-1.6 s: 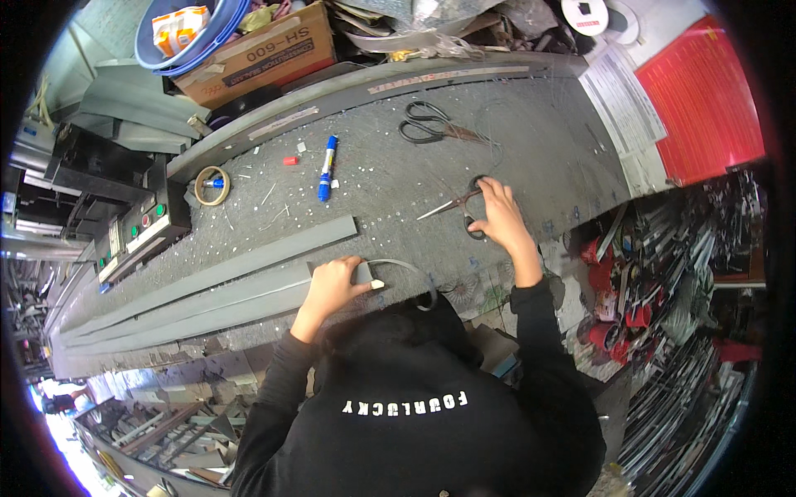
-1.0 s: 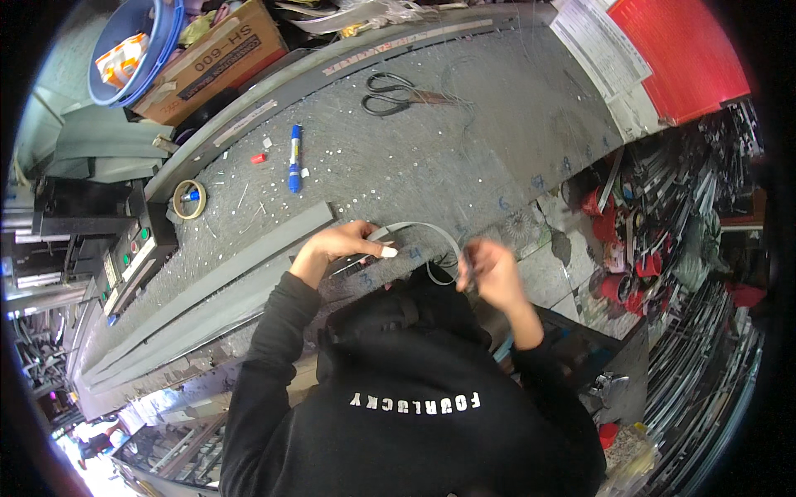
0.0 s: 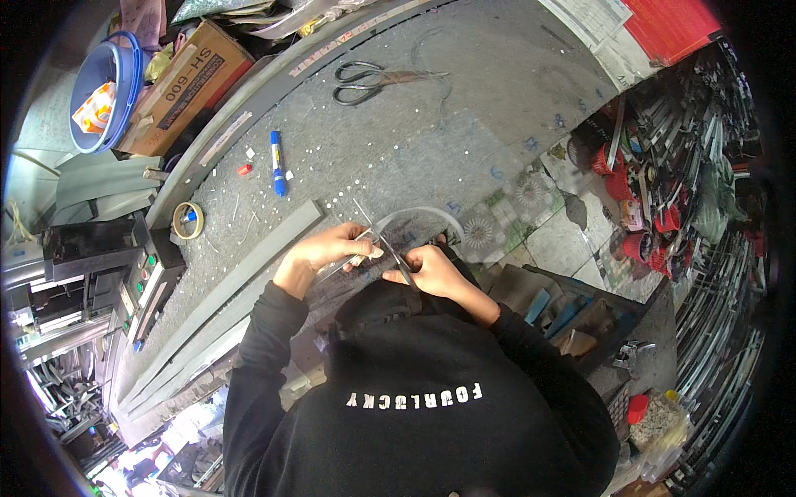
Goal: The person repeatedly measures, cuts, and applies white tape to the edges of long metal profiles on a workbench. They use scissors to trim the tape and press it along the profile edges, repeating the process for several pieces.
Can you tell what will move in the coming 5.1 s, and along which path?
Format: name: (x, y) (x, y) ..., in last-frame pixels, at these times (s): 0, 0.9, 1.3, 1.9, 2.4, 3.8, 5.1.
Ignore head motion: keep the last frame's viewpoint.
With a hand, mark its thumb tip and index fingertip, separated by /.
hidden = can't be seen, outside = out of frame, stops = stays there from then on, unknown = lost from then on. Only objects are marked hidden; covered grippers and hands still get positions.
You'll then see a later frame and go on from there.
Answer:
small black-handled scissors: (388, 248) (395, 260) (427, 160) (391, 151) stops
flexible gray-white strip: (438, 212) (439, 210) (364, 250) (363, 254) (588, 170) (495, 257) (439, 199)
long gray profile: (205, 338) (205, 338) (205, 338) (205, 338) (203, 338) (220, 325) (222, 319)
left hand: (380, 251)/(373, 256) (426, 213)/(422, 197) (346, 217)/(350, 237) (305, 238)/(347, 240) (283, 272)/(277, 270) (368, 243)/(348, 220) (354, 250)/(357, 224)
right hand: (388, 277)/(407, 280) (384, 279)/(412, 274) (432, 187)/(453, 181) (375, 278)/(378, 259) (657, 131)/(643, 121) (494, 225)/(484, 195) (447, 208)/(438, 206)

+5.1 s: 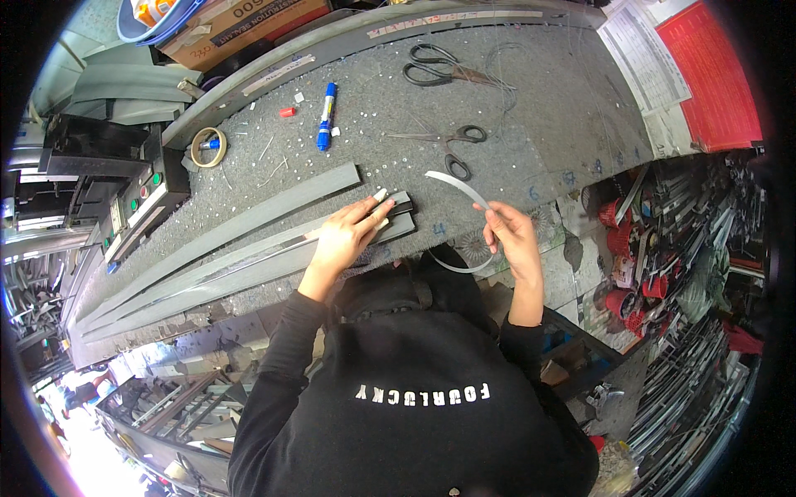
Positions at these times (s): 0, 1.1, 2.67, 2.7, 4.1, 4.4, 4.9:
flexible gray-white strip: (480, 201) (449, 211) (449, 193) (428, 198) (426, 201) (445, 200) (405, 211)
long gray profile: (224, 261) (223, 256) (197, 272) (199, 274) (206, 279) (204, 278) (211, 272)
left hand: (379, 226)/(391, 201) (382, 205)/(380, 199) (397, 189)/(390, 189) (398, 188)/(390, 188) (400, 184)/(386, 186) (396, 184)/(384, 186) (392, 185)/(383, 188)
right hand: (486, 212)/(476, 208) (460, 212)/(457, 209) (433, 200)/(453, 210) (429, 201)/(448, 210) (421, 198)/(437, 203) (438, 207)/(458, 218) (416, 206)/(436, 218)

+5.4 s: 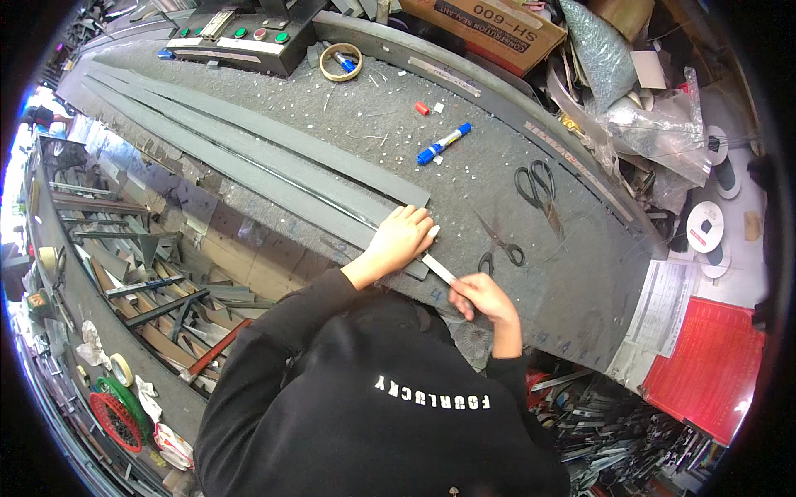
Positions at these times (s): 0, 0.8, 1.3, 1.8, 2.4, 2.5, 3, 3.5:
flexible gray-white strip: (450, 278) (444, 268) (431, 261) (541, 341) (449, 295) (453, 292) (449, 299) (434, 288)
long gray profile: (257, 153) (251, 155) (247, 151) (264, 131) (264, 159) (264, 162) (254, 165) (251, 163)
left hand: (434, 232)/(426, 228) (438, 234)/(430, 228) (437, 231)/(428, 228) (464, 209)/(461, 220) (418, 270)/(422, 239) (409, 270)/(421, 241) (403, 270)/(413, 254) (410, 277)/(413, 260)
right hand: (441, 273)/(444, 295) (439, 261)/(440, 281) (430, 265)/(432, 279) (559, 419)/(583, 401) (459, 296)/(453, 308) (464, 298)/(459, 306) (451, 308)/(450, 309) (439, 293)/(440, 308)

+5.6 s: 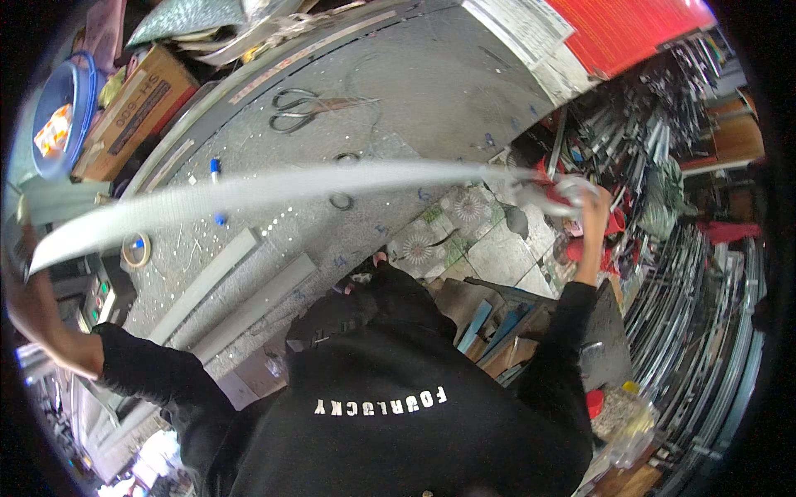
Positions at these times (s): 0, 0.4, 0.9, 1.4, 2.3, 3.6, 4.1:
flexible gray-white strip: (361, 175) (397, 135) (401, 114) (420, 123) (455, 68) (390, 202) (363, 194)
long gray profile: hidden (78, 345) (94, 318) (106, 315) (151, 305) (160, 354) (157, 368)
right hand: (595, 195)/(597, 193) (595, 183)/(596, 177) (519, 215)/(515, 216) (560, 222)/(552, 227) (553, 180)/(538, 209) (337, 244)/(339, 241) (317, 238)/(328, 233)

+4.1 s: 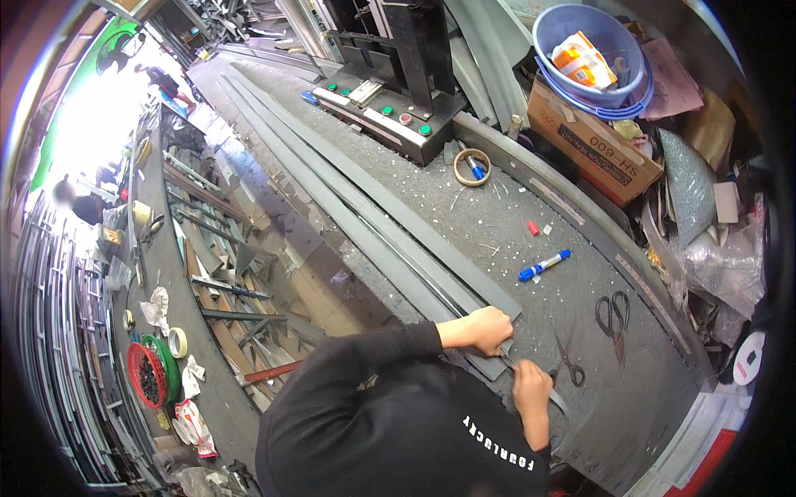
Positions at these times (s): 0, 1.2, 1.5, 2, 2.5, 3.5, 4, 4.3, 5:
flexible gray-white strip: (555, 398) (562, 384) (566, 399) (564, 398) (542, 390) (535, 431) (552, 423) (552, 429) (537, 438)
long gray profile: (361, 207) (368, 214) (376, 220) (375, 224) (408, 237) (409, 249) stops
left hand: (493, 351)/(493, 337) (490, 351)/(492, 337) (492, 351)/(493, 337) (489, 351)/(489, 337) (489, 348)/(501, 329) (482, 447)/(507, 445) (444, 421)/(438, 411) (398, 395)/(393, 390) (333, 340)/(342, 321)
right hand: (514, 365)/(519, 373) (500, 356)/(509, 365) (516, 370)/(523, 379) (511, 364)/(518, 369) (544, 418)/(567, 410) (494, 454)/(490, 449) (534, 445)/(531, 447) (541, 446)/(534, 448) (575, 440)/(569, 432)

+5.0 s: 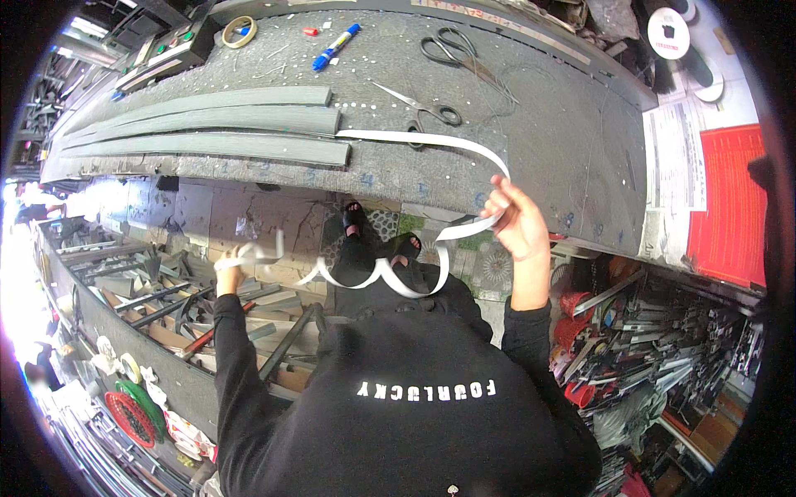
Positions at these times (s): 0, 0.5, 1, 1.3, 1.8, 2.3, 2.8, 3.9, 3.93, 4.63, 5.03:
flexible gray-white strip: (479, 225) (424, 162) (375, 150) (407, 152) (370, 128) (363, 134) (334, 180) (359, 155) (363, 150) (362, 172) (421, 156)
long gray profile: (193, 119) (193, 119) (179, 120) (183, 116) (181, 104) (179, 104) (182, 122) (185, 123) stops
left hand: (242, 268)/(238, 246) (282, 189)/(276, 186) (324, 143)/(331, 106) (336, 151)/(337, 114) (321, 128)/(328, 95) (324, 133)/(330, 105) (322, 160)/(333, 138) (331, 162)/(334, 145) (330, 159)/(334, 143) (336, 170)/(332, 152) (340, 176)/(336, 154)
right hand: (505, 184)/(492, 180) (413, 181)/(416, 173) (383, 146)/(386, 159) (389, 138)/(391, 152) (379, 125)/(399, 116) (381, 141)/(376, 132) (342, 180)/(350, 182) (356, 157)/(357, 154) (369, 152)/(367, 144) (371, 176)/(374, 185) (350, 164)/(358, 169)

